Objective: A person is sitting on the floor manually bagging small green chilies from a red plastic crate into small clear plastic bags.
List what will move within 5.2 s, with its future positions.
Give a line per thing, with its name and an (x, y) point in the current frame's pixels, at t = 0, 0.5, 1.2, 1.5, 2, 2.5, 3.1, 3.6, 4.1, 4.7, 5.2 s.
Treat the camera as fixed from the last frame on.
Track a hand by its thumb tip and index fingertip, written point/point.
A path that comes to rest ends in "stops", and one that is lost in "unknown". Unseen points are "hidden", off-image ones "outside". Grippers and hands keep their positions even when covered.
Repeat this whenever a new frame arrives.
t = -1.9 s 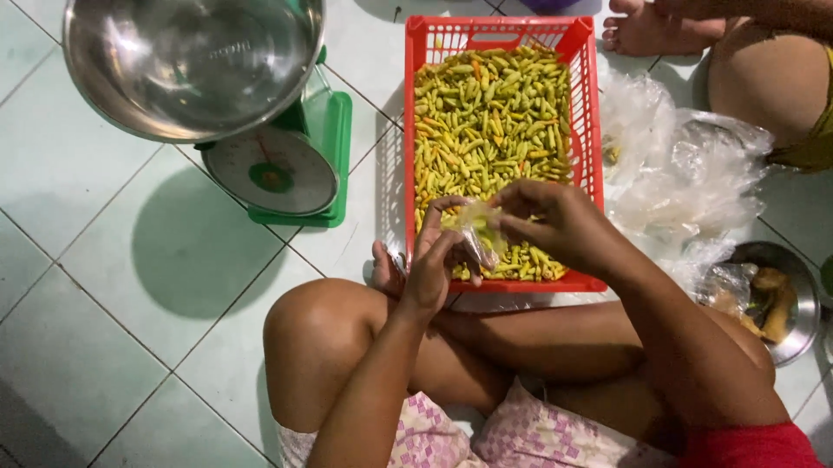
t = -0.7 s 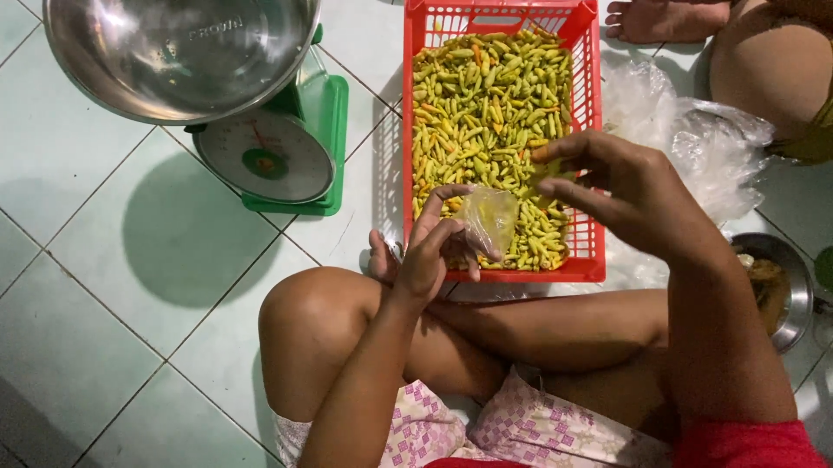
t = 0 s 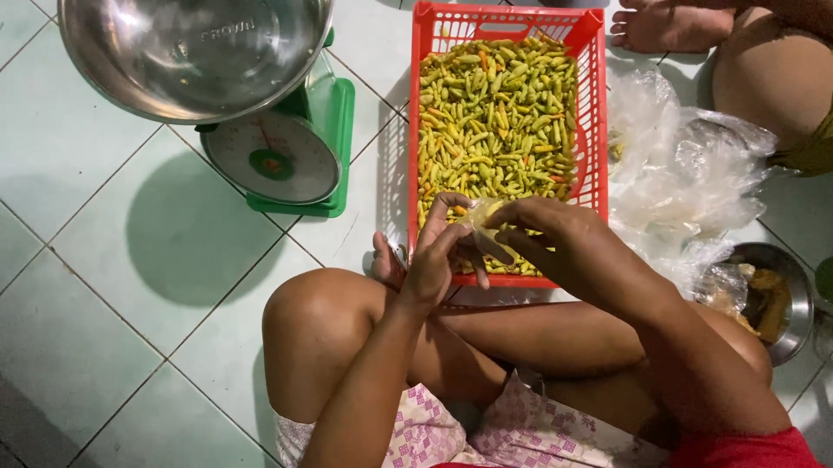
small clear plastic bag of chilies: (484, 226) (494, 230) (486, 229) (507, 210) (480, 230) (487, 236) (495, 253) (494, 294) (494, 356) (491, 439) (483, 416)
left hand: (469, 222)/(471, 210) (469, 223)/(472, 214) (450, 223)/(465, 197) (430, 222)/(429, 167) (516, 253)/(490, 207) (488, 262)/(488, 251) (470, 258)/(472, 265) (496, 297)/(505, 294) (503, 387)/(515, 374) (484, 459)/(503, 433) (456, 414)/(462, 402)
right hand: (504, 235)/(495, 224) (520, 222)/(501, 205) (519, 217)/(506, 198) (541, 197)/(538, 193) (501, 224)/(497, 208) (503, 239)/(509, 237) (546, 248)/(555, 239) (558, 360)/(564, 388) (605, 390)/(607, 429) (589, 435)/(584, 467) outside

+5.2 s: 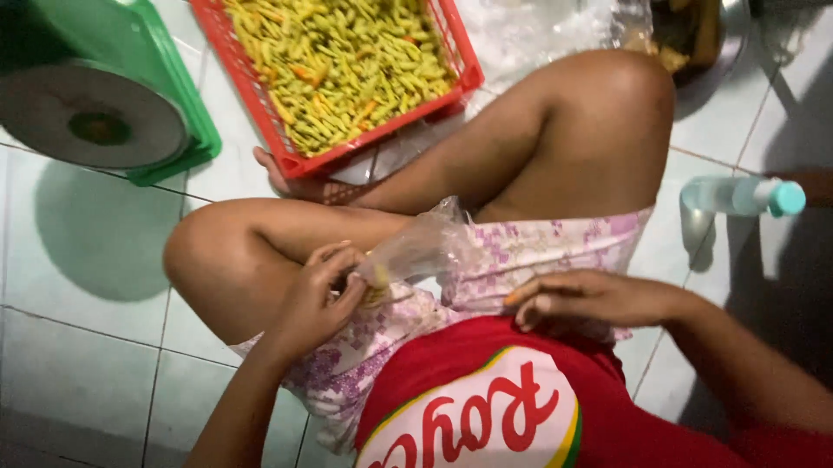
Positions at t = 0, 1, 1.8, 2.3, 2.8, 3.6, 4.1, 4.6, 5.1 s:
small clear plastic bag of chilies: (391, 266) (408, 300) (415, 352) (374, 262) (569, 322) (312, 104) (337, 110) (332, 112) (333, 116)
left hand: (360, 275)/(368, 264) (405, 323)/(422, 310) (411, 359)/(433, 369) (377, 303)/(393, 269) (546, 415)/(574, 324) (330, 154)/(309, 86) (308, 94)/(241, 13) (314, 97)/(259, 60) (316, 109)/(250, 58)
right hand: (535, 298)/(505, 305) (474, 266)/(484, 283) (474, 262)/(500, 284) (429, 298)/(411, 288) unknown

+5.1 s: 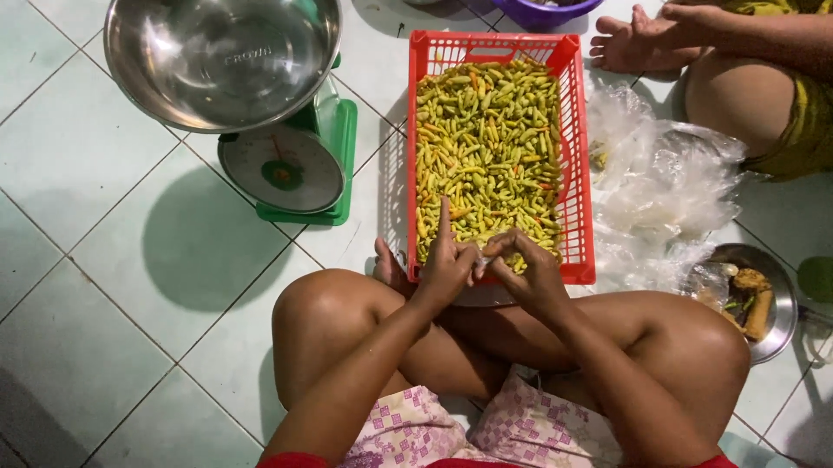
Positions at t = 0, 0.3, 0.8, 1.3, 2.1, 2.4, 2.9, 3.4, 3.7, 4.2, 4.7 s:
small clear plastic bag of chilies: (484, 260) (483, 261) (481, 253) (486, 253) (487, 252) (490, 258) (473, 252) (486, 260) (483, 256) (493, 259) (496, 248)
left hand: (475, 250)/(443, 194) (474, 261)/(454, 203) (469, 253)/(449, 205) (476, 253)/(449, 204) (467, 241)/(438, 200) (471, 244)/(441, 195) (462, 235)/(427, 189) (470, 243)/(439, 188) (462, 237)/(430, 184) (471, 245)/(450, 185) (486, 257)/(500, 222)
right hand: (495, 258)/(495, 253) (495, 273)/(495, 266) (486, 262)/(493, 247) (486, 270)/(488, 229) (482, 270)/(492, 259) (485, 273)/(512, 275) (476, 266)/(480, 254) (482, 282)/(480, 279) (491, 266)/(494, 258) (497, 264)/(519, 267) (499, 246)/(518, 241)

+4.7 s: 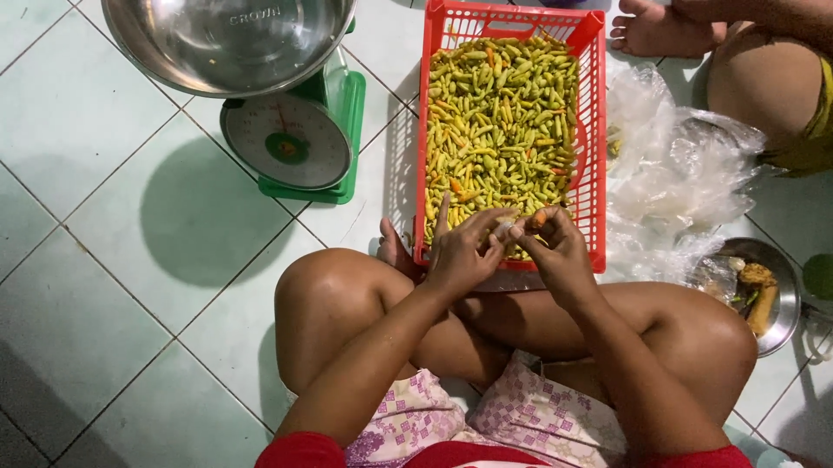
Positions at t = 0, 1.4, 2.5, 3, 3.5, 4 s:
small clear plastic bag of chilies: (509, 233) (508, 238) (512, 238) (503, 243) (545, 196) outside
left hand: (498, 242)/(516, 206) (501, 248)/(505, 239) (499, 243)/(504, 238) (493, 242)/(498, 237) (451, 218)/(448, 172) (462, 228)/(469, 208)
right hand: (512, 231)/(532, 227) (508, 235)/(518, 224) (499, 248)/(500, 193) (479, 265)/(489, 202) (545, 200)/(558, 177) outside

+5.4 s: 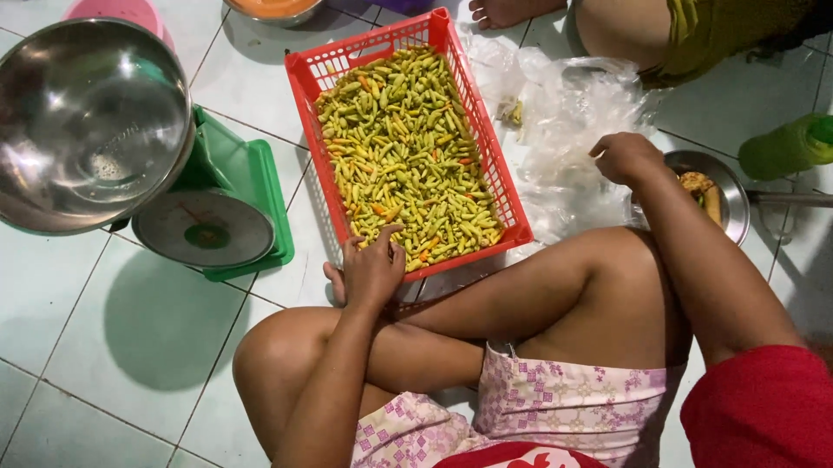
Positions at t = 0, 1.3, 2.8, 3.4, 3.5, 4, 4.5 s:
small clear plastic bag: hidden (425, 151) (389, 151) (410, 233) (407, 236) (404, 229) (385, 198)
left hand: (393, 246)/(400, 232) (393, 250)/(402, 232) (403, 247)/(395, 216) (401, 253)/(407, 244) (403, 259)/(401, 247) (387, 247)/(395, 254) (377, 242)/(375, 223)
right hand: (598, 160)/(592, 155) (474, 210)/(465, 174) (400, 231)/(376, 215) (414, 228)/(405, 217) (418, 227)/(405, 216) (411, 208)/(398, 194) (444, 233)/(432, 205)

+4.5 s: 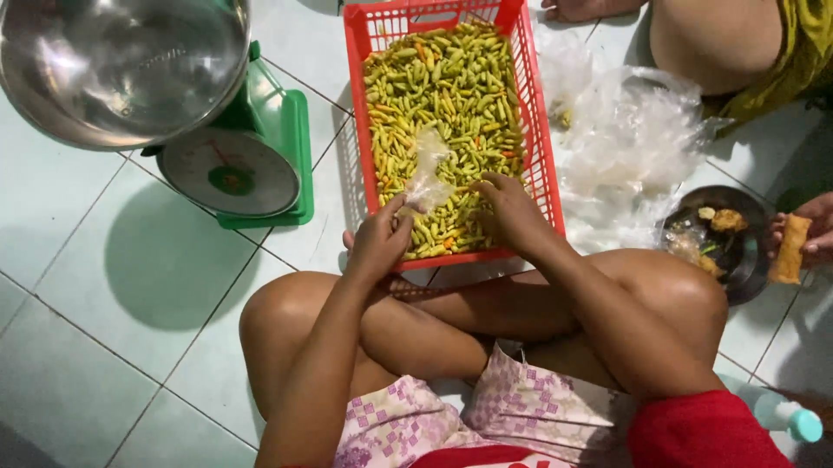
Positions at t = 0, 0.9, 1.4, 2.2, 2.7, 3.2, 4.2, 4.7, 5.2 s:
small clear plastic bag: (427, 172) (396, 160) (409, 165) (411, 170) (433, 164) (443, 173) (437, 184) (440, 188) (448, 188)
left hand: (410, 216)/(410, 195) (401, 210)/(398, 190) (417, 217)/(421, 204) (423, 212)/(434, 213) (424, 212)/(440, 213) (426, 208)/(437, 211) (419, 216)/(437, 225) (426, 220)/(436, 229) (433, 225)/(439, 223)
right hand: (474, 219)/(467, 188) (423, 250)/(417, 227) (453, 208)/(448, 192) (447, 214)/(433, 195) (461, 213)/(433, 189) (461, 218)/(429, 180) (459, 136)/(444, 110) (475, 177)/(466, 168) (533, 183)/(525, 169)

